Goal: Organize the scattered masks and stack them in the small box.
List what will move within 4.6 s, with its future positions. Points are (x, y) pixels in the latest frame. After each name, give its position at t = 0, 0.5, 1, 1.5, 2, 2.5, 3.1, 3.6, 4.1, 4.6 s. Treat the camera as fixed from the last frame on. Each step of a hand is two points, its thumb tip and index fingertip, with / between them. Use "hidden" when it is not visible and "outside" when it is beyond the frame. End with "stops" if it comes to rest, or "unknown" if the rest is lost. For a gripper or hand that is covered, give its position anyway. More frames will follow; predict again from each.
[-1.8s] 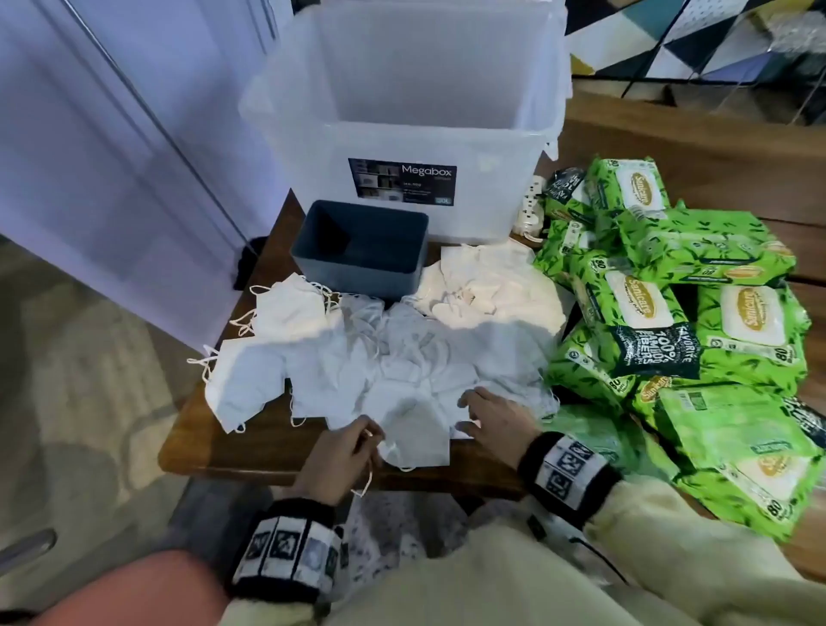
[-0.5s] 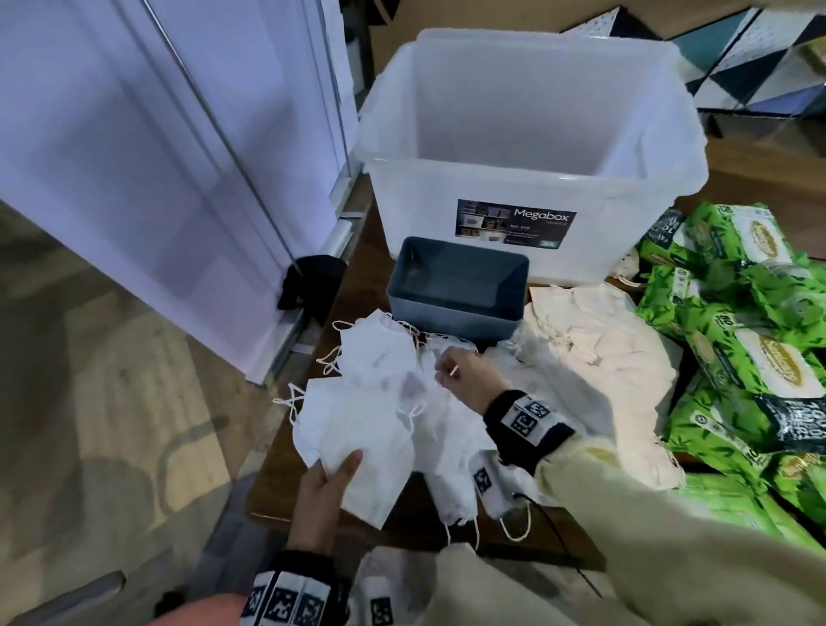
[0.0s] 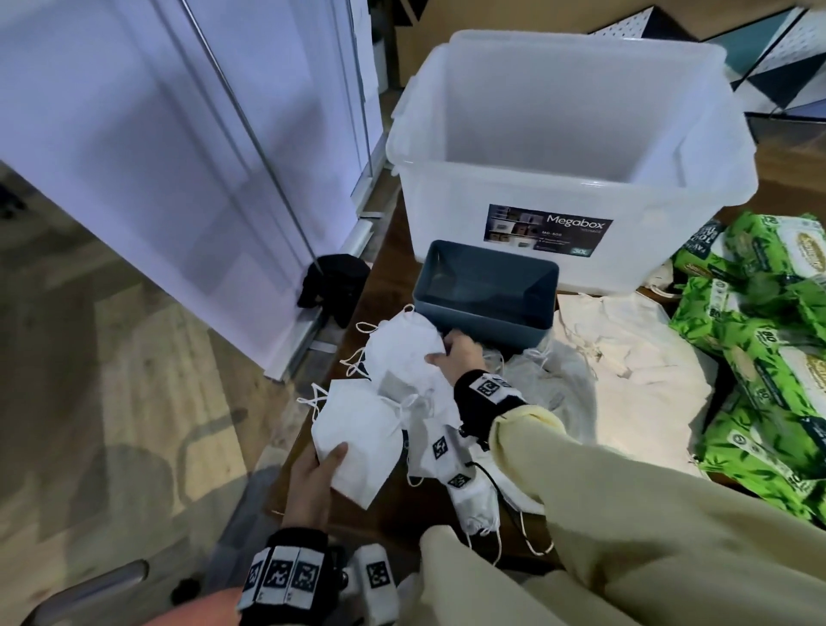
stack of white folded masks: (359, 441) (395, 448) (432, 445) (476, 473) (382, 511) (272, 457) (317, 419) (338, 432) (304, 453) (249, 488)
white folded mask: (405, 351) (489, 416) (509, 476) (487, 462) hidden hidden hidden hidden hidden hidden
white folded mask: (338, 400) (338, 400) (338, 400) (338, 400) (338, 400) (363, 425) (444, 415) (408, 440) hidden hidden
white folded mask: hidden hidden hidden hidden hidden hidden hidden hidden (355, 425) (350, 449)
left hand: (345, 446)/(344, 429) (373, 436)/(371, 417) (419, 425)/(429, 405) (474, 435)/(464, 416) (358, 504)/(364, 491) (252, 468)/(254, 445) (288, 405)/(291, 392) (360, 399)/(379, 403) (285, 441)/(288, 422) (220, 485)/(230, 476)
right hand: (427, 357)/(444, 347) (515, 415)/(517, 394) (546, 430)/(532, 438) (511, 393)/(482, 416) (454, 398)/(438, 405) (361, 426)/(384, 380) (455, 374)/(453, 364) (377, 401)/(375, 379) (385, 357)/(377, 355) (354, 428)/(349, 395)

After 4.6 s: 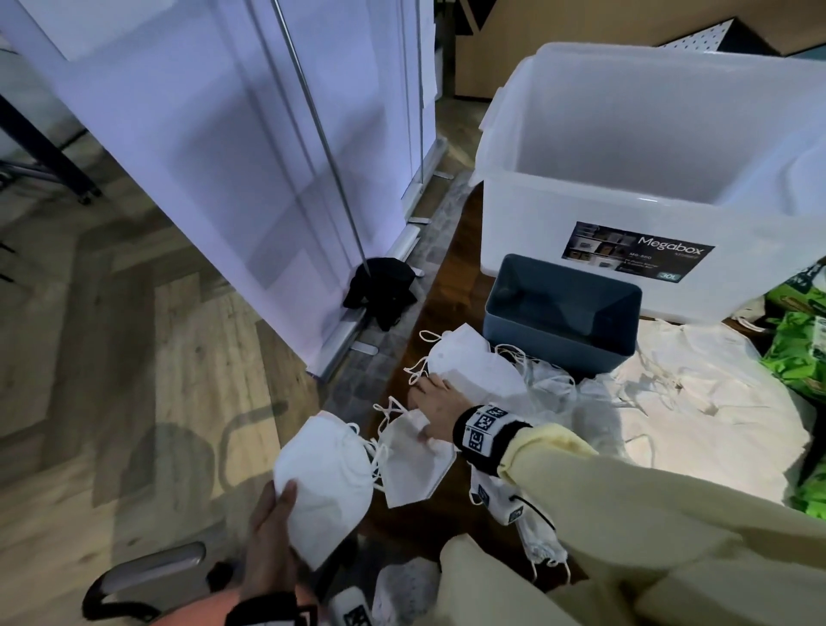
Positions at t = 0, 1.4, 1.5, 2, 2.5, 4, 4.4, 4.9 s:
stack of white folded masks: (323, 488) (483, 481) (484, 483) (498, 485) (481, 438) (426, 456) (412, 450) (454, 449)
white folded mask: (416, 458) (497, 478) (497, 481) hidden hidden hidden hidden hidden
white folded mask: (475, 367) (475, 367) (475, 367) (475, 367) (475, 367) (475, 367) (471, 365) (551, 371)
left hand: (296, 481)/(306, 474) (436, 429)/(450, 435) (442, 422)/(452, 429) (484, 447)/(484, 427) (465, 412)/(463, 396) (419, 423)/(400, 419) (393, 418)/(386, 418) (433, 415)/(439, 418)
right hand: (418, 437)/(413, 403) (528, 434)/(513, 460) (535, 429)/(514, 459) (509, 443)/(552, 353) (530, 459)/(530, 456) (497, 411)/(507, 404) (496, 387)/(516, 362) (578, 392)/(577, 383)

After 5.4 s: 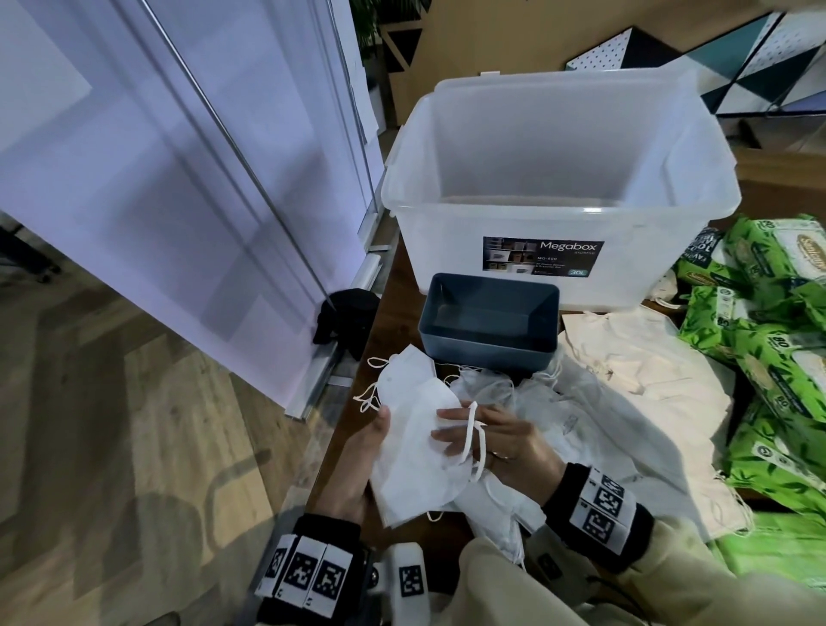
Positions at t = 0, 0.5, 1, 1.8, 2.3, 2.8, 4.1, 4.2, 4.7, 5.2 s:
stack of white folded masks: (416, 465) (392, 439) (391, 470) (333, 452) (347, 446) (400, 472) (413, 461) (409, 466) (350, 454) (394, 442)
white folded mask: (405, 372) (405, 372) (405, 372) (401, 382) (453, 374) (415, 458) hidden hidden hidden hidden
left hand: (390, 409)/(418, 417) (381, 408)/(374, 400) (380, 441)/(373, 435) (319, 430)/(317, 427) (339, 416)/(333, 414) (374, 420)/(400, 426) (387, 437)/(385, 429) (391, 440)/(394, 444) (337, 442)/(343, 440) (378, 424)/(382, 421)
right hand: (455, 445)/(440, 438) (472, 418)/(465, 374) (413, 467)/(433, 457) (423, 393)/(448, 366) (482, 355)/(487, 346) (392, 420)/(390, 404) (422, 482)/(416, 454) (419, 486)/(415, 452) (566, 405)/(551, 395) (574, 395)/(577, 384)

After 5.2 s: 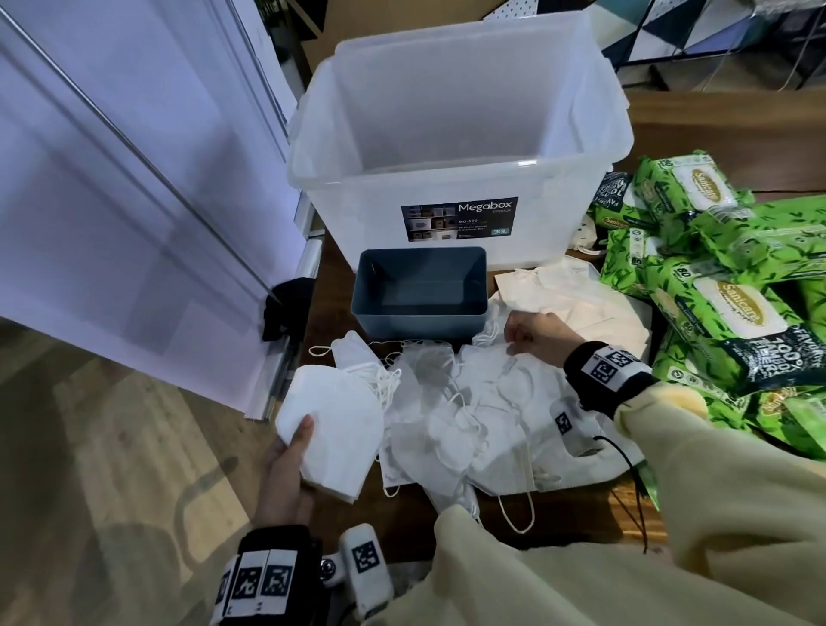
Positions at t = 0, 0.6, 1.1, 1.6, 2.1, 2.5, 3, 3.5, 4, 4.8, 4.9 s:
stack of white folded masks: (333, 428) (372, 419) (366, 385) (362, 383) (368, 390) (379, 396) (382, 425) (352, 402) (358, 414) (347, 428) (343, 428)
white folded mask: (497, 374) (506, 382) (503, 358) (511, 356) (446, 325) (431, 391) (399, 419) hidden hidden hidden hidden
left hand: (314, 414)/(318, 410) (351, 403)/(359, 397) (344, 369)/(349, 361) (340, 365)/(343, 358) (350, 368)/(356, 360) (359, 374)/(371, 363) (376, 386)/(393, 392) (350, 377)/(338, 370) (356, 389)/(344, 388) (351, 409)/(328, 404) (351, 408)/(330, 402)
right hand: (509, 351)/(509, 340) (527, 348)/(524, 345) (547, 362)/(543, 357) (550, 317)/(549, 334) (488, 334)/(425, 286) (414, 376)/(398, 353) (359, 379)/(342, 359) (447, 397)/(446, 383) (391, 394)/(389, 375) (396, 409)/(389, 379) (403, 401)/(398, 373)

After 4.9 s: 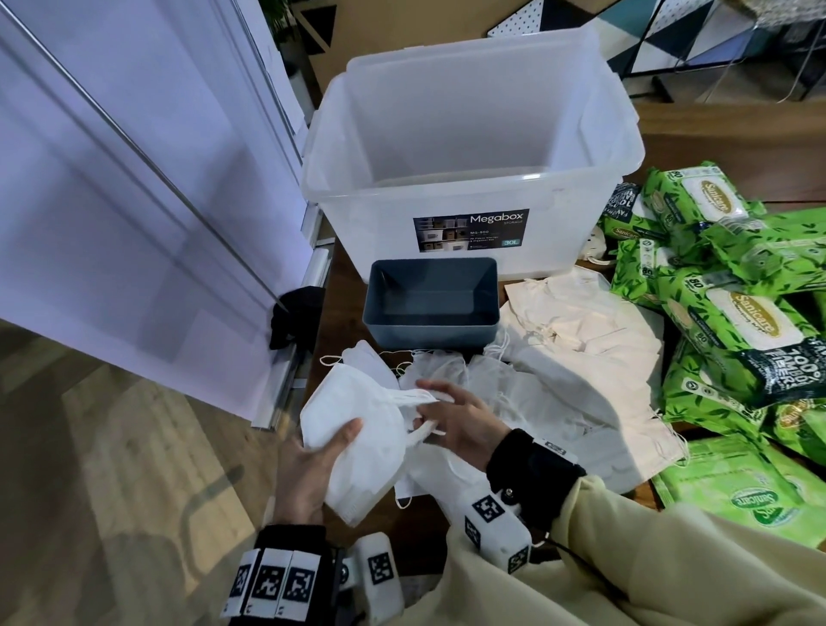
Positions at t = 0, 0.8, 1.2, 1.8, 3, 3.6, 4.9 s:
stack of white folded masks: (357, 439) (351, 439) (363, 430) (413, 441) (378, 446) (387, 445) (413, 442)
white folded mask: (516, 391) (502, 384) (519, 329) (442, 430) hidden hidden hidden
white folded mask: hidden hidden hidden hidden (557, 408) (546, 406) (420, 416)
left hand: (365, 419)/(345, 413) (341, 410)/(322, 409) (340, 393)/(336, 398) (390, 395)/(396, 398) (377, 416)/(362, 416) (385, 414)/(373, 414) (368, 391)/(385, 409)
right hand: (417, 412)/(411, 384) (492, 367)/(501, 356) (528, 298)/(541, 298) (440, 387)/(459, 385) (549, 408)/(529, 372) (529, 406)/(530, 370) (422, 391)/(454, 380)

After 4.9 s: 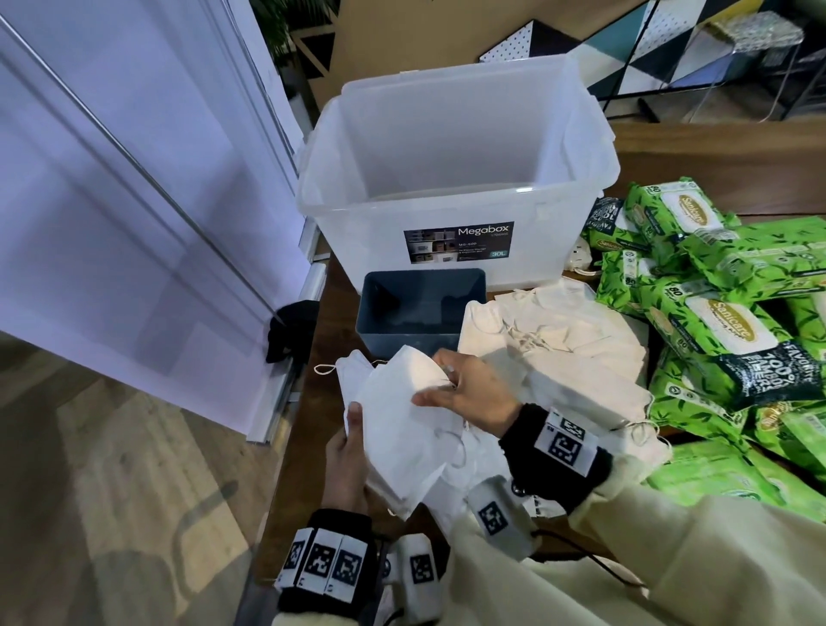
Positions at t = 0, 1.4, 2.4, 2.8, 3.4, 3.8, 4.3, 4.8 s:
stack of white folded masks: (403, 445) (368, 445) (355, 431) (349, 431) (257, 470) (267, 463) (302, 453) (377, 436)
white folded mask: hidden hidden hidden hidden (500, 480) (500, 480) (502, 481) (519, 398)
left hand: (358, 396)/(376, 415) (374, 422)/(359, 417) (351, 404)/(328, 404) (341, 413)/(320, 415) (245, 459)/(236, 457) (256, 450)/(251, 449) (293, 441)/(288, 438) (376, 420)/(362, 412)
right hand: (411, 395)/(440, 383) (404, 445)/(392, 401) (383, 444)/(374, 463) (362, 468)/(353, 450) (510, 365)/(494, 362) (495, 420)/(473, 404) (492, 471)/(496, 425) (538, 383)/(557, 382)

